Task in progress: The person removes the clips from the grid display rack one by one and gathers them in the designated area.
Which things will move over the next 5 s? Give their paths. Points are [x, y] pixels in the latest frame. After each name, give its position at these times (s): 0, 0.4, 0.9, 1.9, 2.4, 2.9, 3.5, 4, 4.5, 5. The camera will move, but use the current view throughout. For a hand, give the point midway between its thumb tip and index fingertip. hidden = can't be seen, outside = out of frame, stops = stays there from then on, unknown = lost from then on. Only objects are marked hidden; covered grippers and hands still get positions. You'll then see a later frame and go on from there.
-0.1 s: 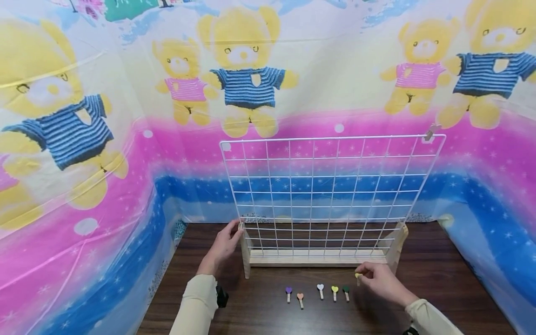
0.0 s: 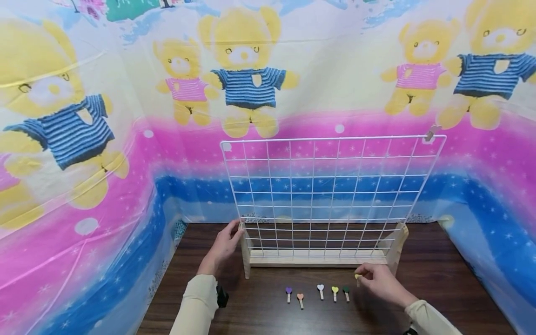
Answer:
yellow heart wooden clip: [358, 279] [356, 282] [354, 282] [359, 285] [361, 289] stops
right hand: [345, 270] [344, 272] [343, 272] [348, 277] [349, 281] [348, 280] [346, 279] [351, 269] [364, 241] [378, 203]

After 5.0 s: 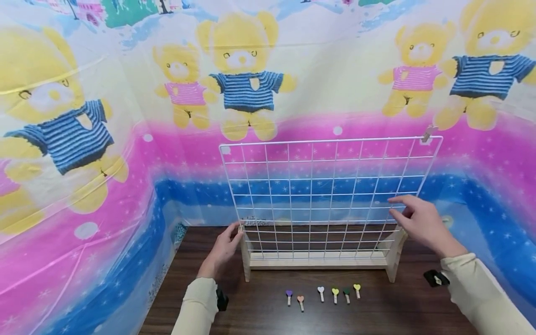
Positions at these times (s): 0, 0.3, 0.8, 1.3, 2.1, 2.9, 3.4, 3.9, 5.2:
pink heart wooden clip: [429, 133] [429, 133] [429, 133] [428, 133] [427, 135] [427, 134] [434, 131] [418, 168] [375, 263]
right hand: [377, 204] [391, 177] [418, 142] [416, 128] [413, 132] [415, 129] [426, 125] [406, 164] [364, 252]

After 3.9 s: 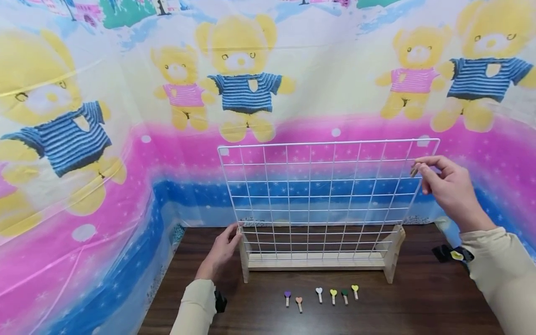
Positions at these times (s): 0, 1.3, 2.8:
pink heart wooden clip: [415, 169] [374, 263] [370, 290]
right hand: [404, 166] [362, 253] [358, 278]

